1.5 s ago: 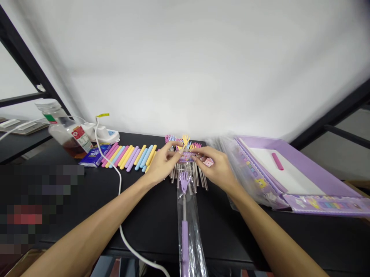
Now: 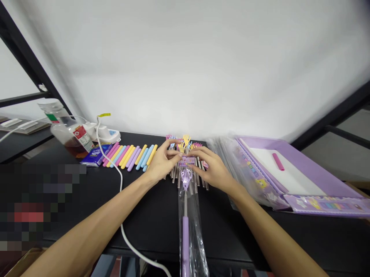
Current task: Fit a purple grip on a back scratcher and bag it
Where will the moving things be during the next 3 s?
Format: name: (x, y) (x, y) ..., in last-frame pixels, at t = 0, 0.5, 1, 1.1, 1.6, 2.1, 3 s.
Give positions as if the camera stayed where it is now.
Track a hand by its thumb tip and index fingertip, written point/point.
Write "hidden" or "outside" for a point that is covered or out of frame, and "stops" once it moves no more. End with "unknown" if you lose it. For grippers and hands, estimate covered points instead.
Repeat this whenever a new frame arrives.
purple back scratcher in clear plastic bag: (186, 213) (187, 211) (187, 209) (187, 210) (188, 208) (188, 205) (198, 195)
left hand: (186, 154)/(182, 144) (185, 156)/(182, 145) (189, 162)/(186, 151) (189, 164)/(187, 152) (190, 166)/(187, 147) (189, 161)/(185, 143) (186, 145)/(178, 131)
right hand: (191, 165)/(187, 157) (193, 164)/(190, 147) (193, 160)/(192, 154) (193, 159)/(193, 153) (196, 158)/(195, 151) (192, 160)/(194, 152) (188, 170)/(194, 175)

